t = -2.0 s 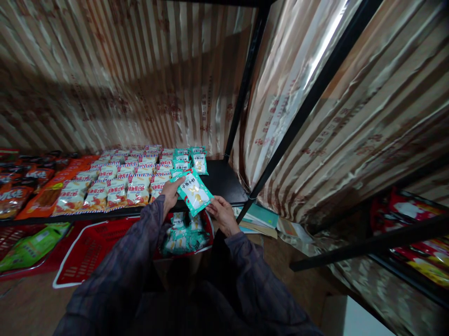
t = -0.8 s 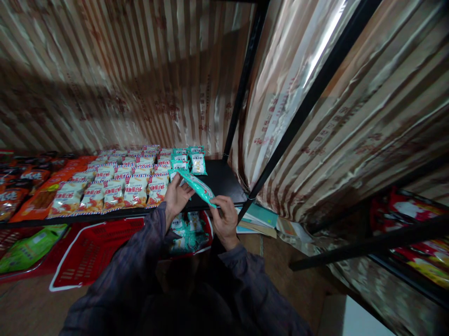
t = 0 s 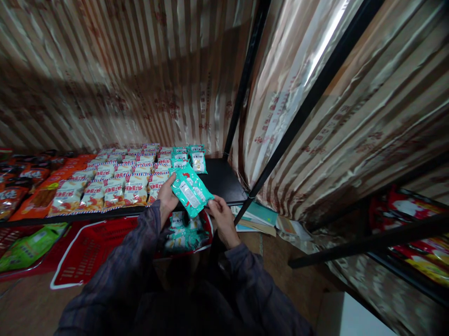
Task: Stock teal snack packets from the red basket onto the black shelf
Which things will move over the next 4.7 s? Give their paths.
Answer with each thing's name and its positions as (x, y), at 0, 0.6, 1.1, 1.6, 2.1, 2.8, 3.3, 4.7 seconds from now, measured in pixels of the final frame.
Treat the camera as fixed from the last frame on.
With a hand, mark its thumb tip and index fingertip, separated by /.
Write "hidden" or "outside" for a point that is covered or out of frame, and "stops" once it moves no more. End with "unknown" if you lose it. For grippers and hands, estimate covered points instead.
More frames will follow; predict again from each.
teal snack packet: (191, 190) (197, 193) (196, 191) (197, 190) (196, 192) (211, 189) (210, 188) (201, 166)
left hand: (176, 174)/(180, 172) (182, 176)/(185, 173) (183, 174)/(185, 171) (183, 174)/(188, 172) (187, 174)/(191, 175) (199, 189)/(196, 186) (205, 195)/(202, 192) (203, 181)/(198, 173)
right hand: (211, 201)/(210, 198) (214, 203)/(216, 203) (206, 207)/(213, 198) (207, 207)/(220, 191) (193, 213)/(200, 194) (215, 196)/(217, 188) (218, 195)/(217, 191) (208, 173)/(207, 170)

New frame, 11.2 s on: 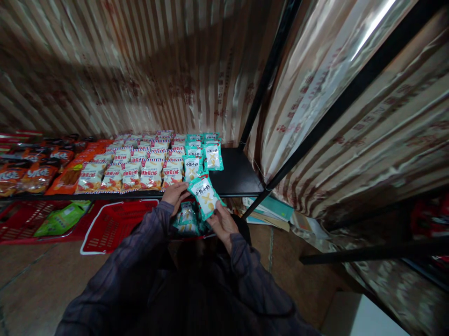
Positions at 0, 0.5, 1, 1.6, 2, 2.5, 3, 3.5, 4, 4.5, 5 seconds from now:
right hand: (216, 200)/(214, 196) (209, 203)/(208, 197) (207, 207)/(206, 200) (214, 200)/(211, 196) (213, 197)/(209, 194) (214, 194)/(214, 189) (216, 190)/(215, 187) (210, 200)/(211, 192) (212, 200)/(216, 190) stops

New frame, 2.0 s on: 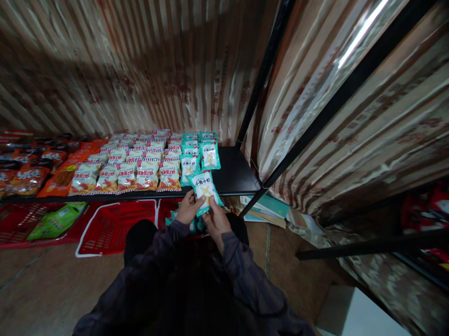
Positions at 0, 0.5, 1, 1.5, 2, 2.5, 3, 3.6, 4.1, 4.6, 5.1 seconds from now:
left hand: (206, 196)/(201, 191) (200, 199)/(198, 192) (199, 200)/(196, 192) (196, 196)/(193, 192) (194, 195)/(193, 187) (195, 197)/(194, 188) stops
right hand: (210, 196)/(206, 193) (210, 193)/(210, 188) (213, 189)/(212, 186) (207, 199)/(208, 191) (209, 199)/(213, 189) (209, 200)/(213, 189) (210, 200)/(214, 188) (212, 200)/(212, 189) stops

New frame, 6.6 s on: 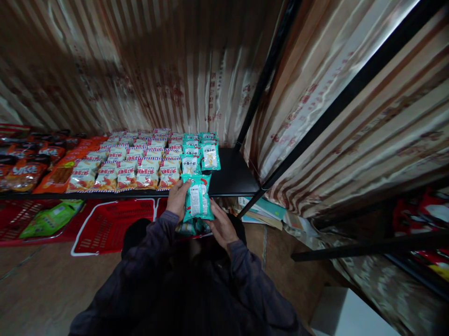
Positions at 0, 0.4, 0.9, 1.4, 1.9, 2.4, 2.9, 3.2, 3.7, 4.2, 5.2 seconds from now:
teal snack packet: (197, 198) (202, 207) (206, 206) (201, 196) (201, 188) (203, 188) (204, 188) (204, 195) (207, 195) (210, 191) (220, 184)
left hand: (194, 180)/(192, 183) (203, 189)/(202, 190) (205, 204)/(205, 198) (198, 192)/(198, 190) (198, 185)/(197, 187) (200, 186)/(198, 186) (200, 186)/(197, 184) (196, 178)/(193, 176) (193, 182)/(186, 179) (189, 177)/(196, 181) (215, 173)/(210, 172)
right hand: (211, 205)/(205, 200) (214, 189)/(214, 190) (219, 188)/(221, 190) (214, 192)/(210, 190) (205, 205)/(206, 196) (205, 206)/(207, 195) (207, 207)/(209, 197) (209, 213)/(209, 200) (217, 210)/(217, 195) (223, 212)/(210, 198) (229, 192)/(227, 186)

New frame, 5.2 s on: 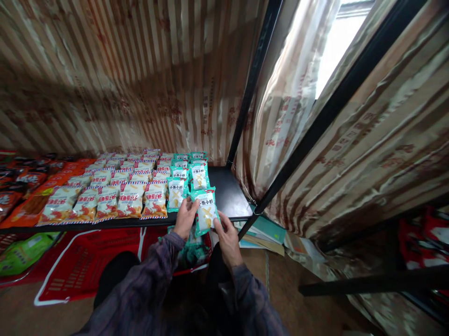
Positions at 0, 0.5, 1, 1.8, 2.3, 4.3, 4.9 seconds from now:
teal snack packet: (206, 210) (204, 182) (201, 180) (200, 184) (199, 184) (198, 189) (198, 189)
teal snack packet: hidden hidden hidden hidden hidden (189, 245) (171, 256)
left hand: (199, 200)/(195, 197) (206, 198)/(203, 187) (203, 196)/(199, 185) (202, 201)/(195, 190) (202, 202)/(196, 189) (185, 235)/(185, 237) (164, 241)/(165, 242)
right hand: (215, 220)/(215, 211) (212, 189)/(214, 183) (208, 189)/(210, 184) (207, 191)/(207, 182) (205, 193)/(208, 184) (192, 236)/(193, 235) (177, 266)/(180, 259)

